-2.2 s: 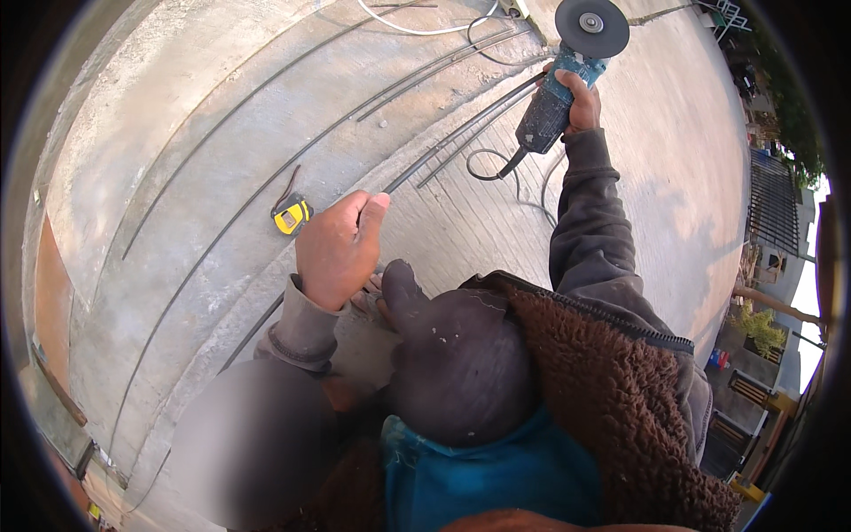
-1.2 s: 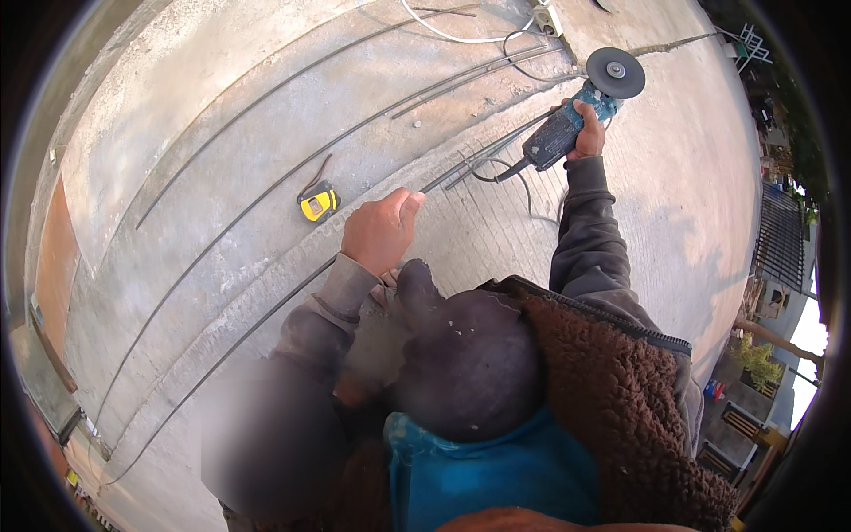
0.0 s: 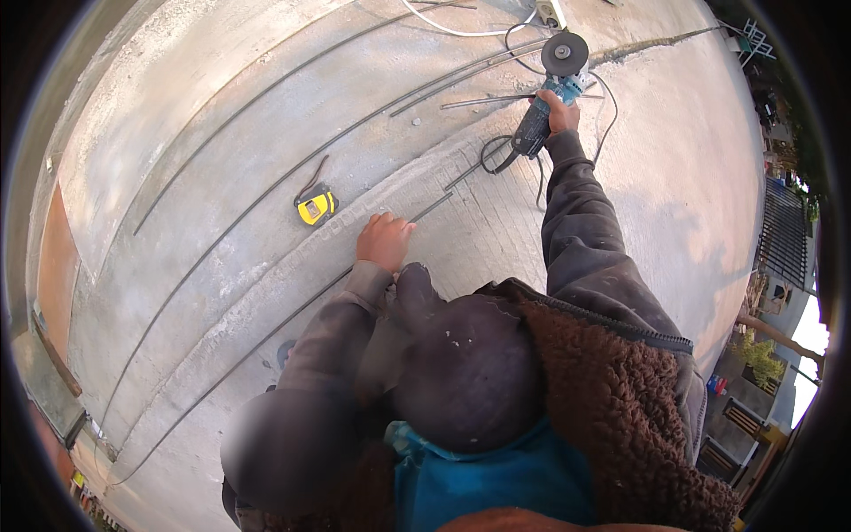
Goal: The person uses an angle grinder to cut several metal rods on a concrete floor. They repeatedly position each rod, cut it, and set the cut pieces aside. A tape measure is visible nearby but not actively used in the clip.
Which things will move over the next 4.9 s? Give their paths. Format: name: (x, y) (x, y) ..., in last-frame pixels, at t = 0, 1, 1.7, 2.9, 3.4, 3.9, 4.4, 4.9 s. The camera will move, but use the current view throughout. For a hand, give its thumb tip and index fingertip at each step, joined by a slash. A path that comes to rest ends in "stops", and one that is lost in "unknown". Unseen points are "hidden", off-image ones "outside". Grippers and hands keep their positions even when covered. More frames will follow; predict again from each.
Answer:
blue angle grinder: (549, 96) (626, 254) (607, 225) (591, 249) (590, 228) (462, 129) (424, 134) (416, 135)
long metal rod: (326, 287) (169, 375) stops
long metal rod: (259, 199) (259, 199) (259, 199) (259, 199) (259, 199) (259, 199) (209, 209) (203, 209)
short metal rod: (489, 156) (545, 113) (536, 82) (492, 59) (465, 70) stops
left hand: (411, 227)/(402, 227) (484, 164)/(482, 164) (450, 123)/(449, 121) (409, 107)/(402, 104) (315, 121)/(312, 113) (233, 226)/(229, 221) (249, 217)/(245, 219) (248, 220)/(246, 223)
right hand: (541, 93)/(544, 87) (623, 250)/(620, 242) (607, 220)/(594, 216) (590, 245)/(579, 240) (584, 226)/(580, 221) (452, 140)/(457, 130) (409, 144)/(425, 133) (403, 145)/(419, 138)

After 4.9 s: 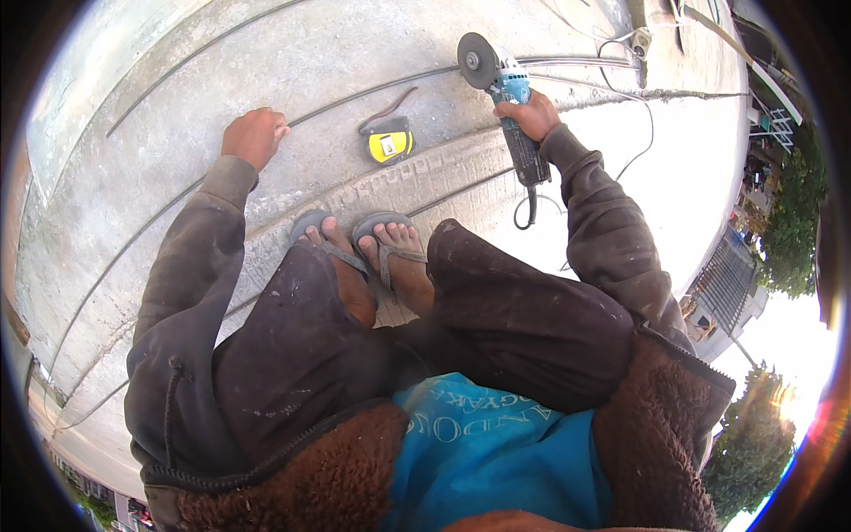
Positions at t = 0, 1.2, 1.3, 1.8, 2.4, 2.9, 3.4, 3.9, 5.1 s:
blue angle grinder: (511, 104) (536, 120) (551, 126) (603, 196) (572, 195) (562, 195) (558, 196) (559, 193) (564, 189)
long metal rod: (277, 129) (298, 122) (317, 111) (367, 95) (352, 174) (352, 184) (349, 183) (346, 183) (340, 170)
short metal rod: hidden hidden hidden hidden (636, 131) (637, 144) stops
left hand: (285, 129)/(279, 131) (328, 109)/(328, 95) (344, 104)/(348, 88) (400, 88)/(375, 90) (460, 137)/(428, 139) (462, 150)/(430, 157) (466, 151)/(432, 156) (465, 151)/(431, 157) (467, 142)/(437, 149)
right hand: (499, 111)/(507, 104) (525, 126)/(529, 116) (540, 134)/(544, 123) (588, 202)/(593, 189) (558, 206)/(568, 188) (546, 207)/(560, 187) (543, 206)/(557, 188) (543, 205)/(558, 186) (550, 200)/(561, 182)

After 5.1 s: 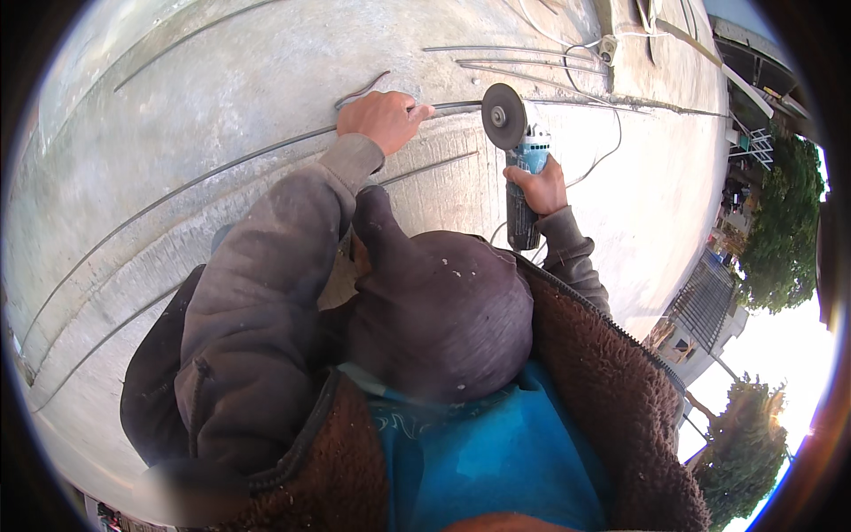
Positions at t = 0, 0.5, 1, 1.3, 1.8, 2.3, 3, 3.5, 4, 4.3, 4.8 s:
blue angle grinder: (523, 162) (523, 151) (525, 156) (526, 156) (525, 149) (526, 154) (526, 151) (527, 149) (527, 155) (526, 149) (527, 145)
right hand: (509, 171)/(520, 159) (510, 160)/(520, 149) (511, 165)/(522, 155) (512, 166)/(522, 156) (511, 158)/(519, 147) (511, 162)/(519, 151) (511, 160)/(520, 151) (513, 158)/(520, 150) (512, 164)/(520, 153) (511, 158)/(520, 148) (513, 154)/(521, 146)

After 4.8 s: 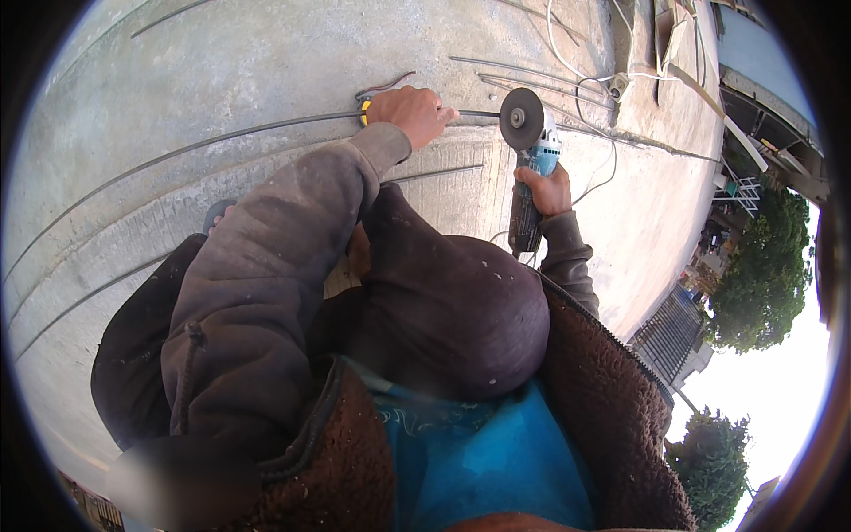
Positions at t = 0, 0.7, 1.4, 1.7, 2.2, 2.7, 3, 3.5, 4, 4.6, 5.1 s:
blue angle grinder: (533, 165) (532, 173) (532, 166) (531, 172) (531, 164) (530, 165) (532, 162) (529, 163) (545, 189) (569, 251) (564, 248)
long metal rod: (327, 117) (328, 115) (325, 118) (326, 116) (326, 117) (324, 116) (322, 116) (320, 117) (277, 99) (197, 173) (195, 197)
left hand: (454, 114)/(429, 120) (452, 114)/(429, 117) (454, 113)/(427, 121) (453, 114)/(428, 118) (453, 111)/(425, 121) (451, 111)/(423, 121) (450, 111)/(423, 122) (449, 112)/(423, 119) (391, 94)/(372, 85) (180, 218)/(170, 190) (182, 247)/(170, 209)
right hand: (520, 172)/(526, 165) (518, 180)/(525, 170) (519, 174)/(526, 166) (517, 180)/(525, 171) (518, 172)/(524, 164) (518, 173)/(521, 167) (519, 171)/(521, 166) (518, 172)/(518, 167) (537, 190)/(532, 187) (572, 242)/(562, 238) (575, 240)/(563, 234)

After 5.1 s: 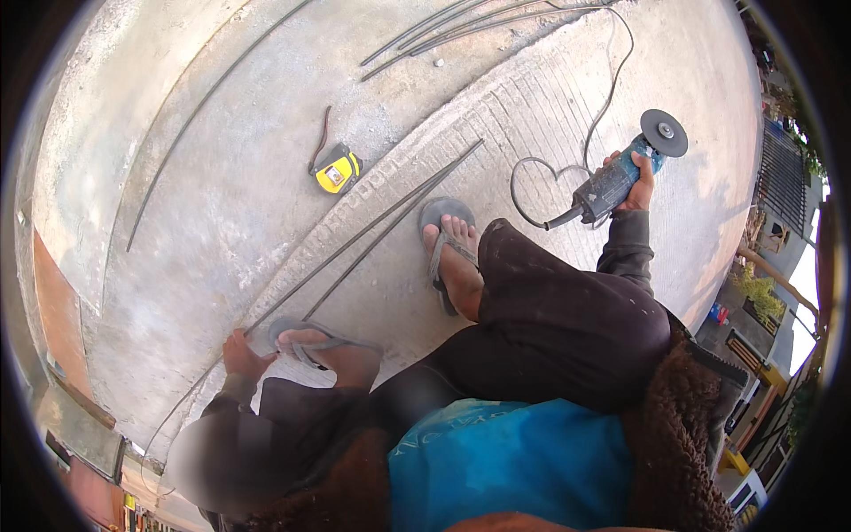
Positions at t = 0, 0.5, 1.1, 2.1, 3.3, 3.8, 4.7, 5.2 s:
blue angle grinder: (628, 170) (627, 173) (608, 178) (604, 187) stops
long metal rod: (316, 306) (306, 313) (425, 111) (548, 96) stops
long metal rod: (247, 332) (261, 353) (389, 126) (467, 22) stops
short metal rod: (445, 32) (445, 32) (445, 32) (540, 3) outside stops
short metal rod: hidden hidden hidden hidden (547, 43) (578, 25) stops
left hand: (273, 355)/(246, 335) (273, 358)/(260, 348) (331, 183)/(312, 172) (426, 47)/(424, 33) (499, 83)/(490, 81) (529, 82)/(522, 76) (530, 64)/(526, 62) (533, 68)/(526, 63)
right hand: (634, 156)/(620, 153) (633, 162)/(618, 158) (617, 167)/(604, 165) (612, 177)/(594, 173) (605, 176)/(589, 175) stops

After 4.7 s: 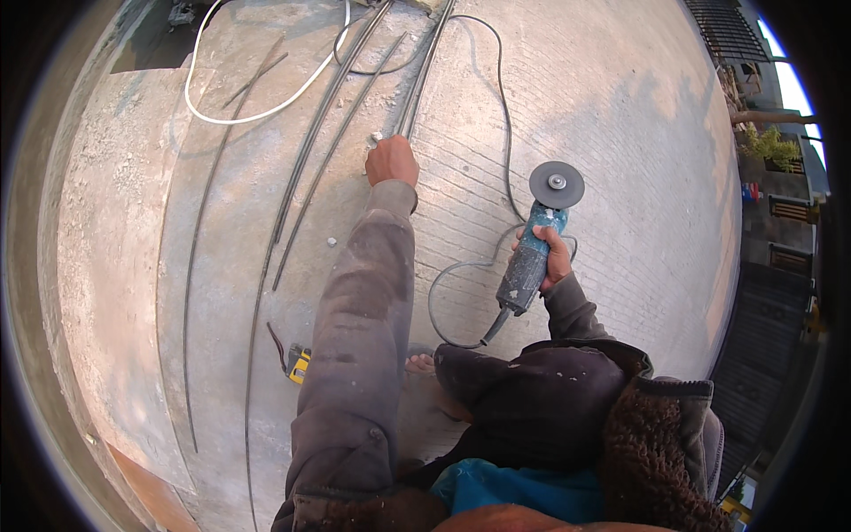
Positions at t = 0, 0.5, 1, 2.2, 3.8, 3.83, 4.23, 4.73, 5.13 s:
short metal rod: (315, 126) (315, 126) (301, 178) (316, 124) (196, 270) (187, 281) (175, 283) (182, 241) (182, 241)
short metal rod: (326, 153) (326, 153) (326, 153) (326, 153) (195, 270) (187, 279) (177, 278) (186, 246) (186, 246)
short metal rod: (415, 86) (415, 86) (402, 167) (405, 110) (401, 124) stops
left hand: (403, 156)/(399, 156) (409, 157)/(400, 156) (323, 173)/(319, 172) (386, 202)/(385, 188) (208, 274)/(204, 284) (193, 294)/(190, 304) (182, 309)/(182, 318) (181, 272)/(169, 273) (290, 242)/(281, 241)

